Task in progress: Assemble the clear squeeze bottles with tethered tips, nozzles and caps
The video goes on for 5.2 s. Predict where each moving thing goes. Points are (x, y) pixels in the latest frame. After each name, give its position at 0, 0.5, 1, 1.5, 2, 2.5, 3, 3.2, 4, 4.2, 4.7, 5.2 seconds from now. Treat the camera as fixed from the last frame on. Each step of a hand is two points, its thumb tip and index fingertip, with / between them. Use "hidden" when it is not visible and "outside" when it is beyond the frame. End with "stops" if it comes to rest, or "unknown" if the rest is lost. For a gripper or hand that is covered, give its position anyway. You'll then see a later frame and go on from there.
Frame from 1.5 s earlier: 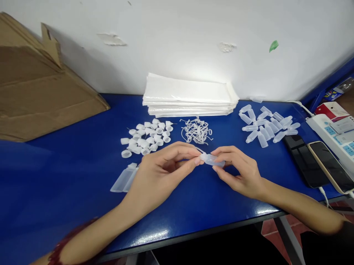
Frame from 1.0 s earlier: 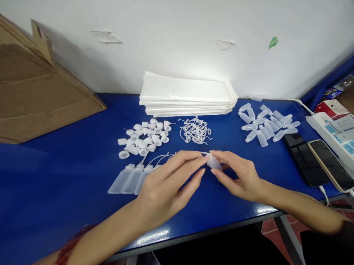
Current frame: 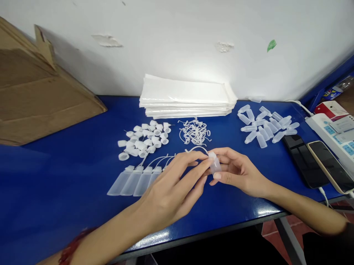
clear squeeze bottle: (215, 164) (217, 166) (217, 173) (187, 180) (177, 180) (178, 183) stops
clear squeeze bottle: hidden hidden hidden hidden hidden hidden (249, 139) (249, 139) (247, 140) (241, 139) (224, 159) (215, 171)
white tethered tip with ring: (201, 149) (220, 145) (211, 145) (189, 153) (182, 156) stops
white tethered tip with ring: hidden hidden hidden hidden hidden hidden hidden hidden (196, 125) (191, 119) (201, 174) (192, 177)
left hand: (201, 174)/(214, 164) (207, 177)/(218, 166) (209, 179)/(219, 164) (183, 187)/(191, 171) (174, 188)/(183, 167) (172, 194)/(182, 169) (184, 151)/(188, 145) (183, 138)/(187, 134) (196, 125)/(196, 126) (198, 120)/(197, 122) (213, 160)/(206, 164) (212, 167)/(208, 177)
right hand: (215, 175)/(208, 155) (214, 169)/(207, 161) (213, 174)/(208, 165) (214, 169)/(210, 167) (217, 162)/(214, 163) (219, 159)/(215, 161) (251, 133)/(240, 131) (256, 137)/(244, 136) (259, 140)/(244, 142) (249, 139)/(237, 140) (225, 162)/(215, 156) (221, 175)/(203, 170)

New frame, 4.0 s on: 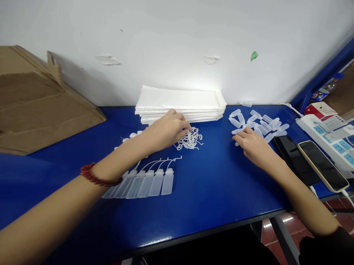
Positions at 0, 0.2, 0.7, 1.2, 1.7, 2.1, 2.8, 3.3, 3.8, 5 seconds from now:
clear squeeze bottle: (238, 143) (231, 142) (211, 160) (201, 172) (205, 171) (206, 168) (201, 179) (178, 178) (176, 183) (176, 180)
white tethered tip with ring: (189, 130) (183, 124) (189, 176) (180, 179) (199, 158) (201, 150) (205, 161) (184, 160) (184, 161) (181, 160)
left hand: (188, 130)/(190, 131) (188, 125)/(188, 127) (199, 161)/(193, 166) (198, 168)/(195, 178) (197, 167)/(197, 178) (193, 164)/(196, 169) (201, 180)/(206, 164) (178, 185)/(183, 169) (174, 191)/(183, 173) (178, 140)/(186, 139)
right hand: (249, 142)/(236, 144) (239, 141)/(228, 143) (212, 164)/(203, 158) (209, 176)/(190, 171) (207, 177)/(197, 171) (205, 175)/(203, 165) (203, 169)/(209, 163) (209, 157)/(212, 164) (210, 158)/(213, 164) (241, 130)/(238, 131)

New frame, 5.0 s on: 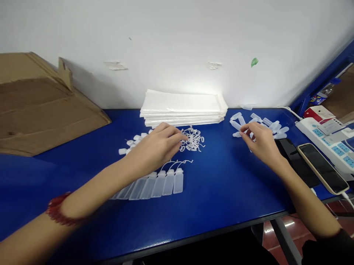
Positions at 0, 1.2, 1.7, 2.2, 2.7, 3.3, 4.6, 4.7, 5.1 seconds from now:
clear squeeze bottle: hidden (249, 143) (244, 142) (239, 144) (219, 158) (208, 170) (210, 171) stops
white tethered tip with ring: hidden (188, 131) (175, 139) (178, 128) (191, 165) (196, 168) (201, 156) (204, 153) (210, 158)
left hand: (181, 142)/(188, 141) (187, 134)/(188, 135) (171, 130)/(170, 131) (173, 130)/(175, 131) (193, 159)/(193, 158) (203, 173)/(199, 181) (195, 166)/(199, 164) (195, 170)/(200, 163) (211, 180)/(209, 167)
right hand: (242, 133)/(239, 134) (246, 144)/(249, 139) (244, 144)/(244, 142) (238, 146)/(237, 142) (217, 162)/(214, 156) (211, 174)/(204, 168) (206, 180)/(207, 172) (207, 177)/(209, 169) (206, 178)/(212, 169)

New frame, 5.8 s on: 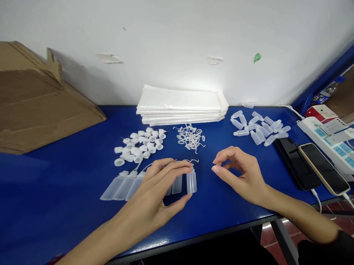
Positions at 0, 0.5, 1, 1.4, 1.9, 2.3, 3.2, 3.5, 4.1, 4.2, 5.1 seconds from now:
clear squeeze bottle: (191, 182) (187, 183) (185, 183) (185, 187) stops
clear squeeze bottle: (241, 133) (241, 133) (241, 133) (241, 133) (239, 133) (239, 134) (204, 168) (203, 168) (202, 171) (203, 172) (195, 183)
white tethered tip with ring: hidden hidden hidden hidden (182, 130) (177, 129) (183, 153) (186, 156) (194, 147) (195, 144) (197, 157)
left hand: (188, 189)/(193, 171) (184, 189)/(192, 173) (182, 189)/(192, 173) (176, 158)/(180, 150) (181, 137)/(185, 135) (178, 131)/(179, 131) (191, 169)/(197, 168) (191, 173)/(199, 171) (192, 175)/(198, 169) (202, 181)/(201, 166) (196, 187)/(203, 175)
right hand: (211, 169)/(216, 166) (215, 166)/(216, 167) (220, 160)/(221, 160) (241, 132)/(237, 130) (250, 133)/(239, 130) (247, 134)/(237, 131) (209, 176)/(201, 164) (208, 177)/(198, 163) (207, 176)/(200, 165) (208, 176)/(199, 164) (217, 153)/(213, 149)

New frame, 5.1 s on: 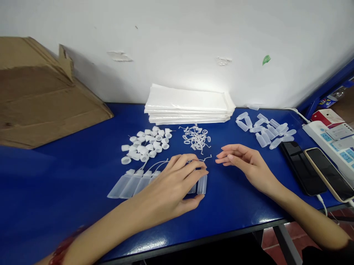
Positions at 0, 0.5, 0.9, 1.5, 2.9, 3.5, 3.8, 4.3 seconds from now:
clear squeeze bottle: (242, 126) (242, 126) (242, 126) (242, 126) (219, 159) (213, 176) (211, 178) (210, 182)
white tethered tip with ring: hidden hidden hidden hidden (189, 160) (189, 177) (187, 176) (191, 184)
left hand: (202, 188)/(209, 177) (201, 187)/(210, 174) (201, 188)/(209, 175) (190, 156)/(196, 143) (195, 166)/(200, 169) (200, 176)/(201, 176) (200, 176)/(204, 174) (204, 179)/(210, 175)
right hand: (225, 155)/(221, 151) (232, 147)/(228, 144) (233, 145)/(230, 143) (243, 135)/(238, 127) (224, 161)/(229, 162) (215, 182)/(220, 174) (213, 187)/(215, 178) (214, 189)/(199, 171)

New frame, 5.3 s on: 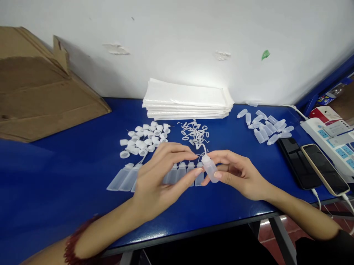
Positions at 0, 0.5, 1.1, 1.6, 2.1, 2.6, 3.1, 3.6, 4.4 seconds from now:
clear squeeze bottle: (210, 169) (210, 177) (212, 181) (209, 174) stops
white tethered tip with ring: (204, 148) (204, 147) (213, 152) (212, 152) stops
left hand: (200, 167)/(200, 160) (208, 180)/(208, 164) (212, 183)/(212, 165) (208, 179)/(211, 161) (209, 181)/(210, 162) (210, 181)/(210, 163) (211, 183)/(211, 160) (185, 149)/(191, 140) (179, 142)/(185, 127)
right hand: (213, 177)/(203, 160) (212, 181)/(204, 169) (210, 169)/(207, 174) (210, 173)/(207, 167) (213, 167)/(208, 167) (213, 167)/(209, 170) (234, 142)/(228, 142) (262, 129)/(257, 126) (259, 133)/(257, 129)

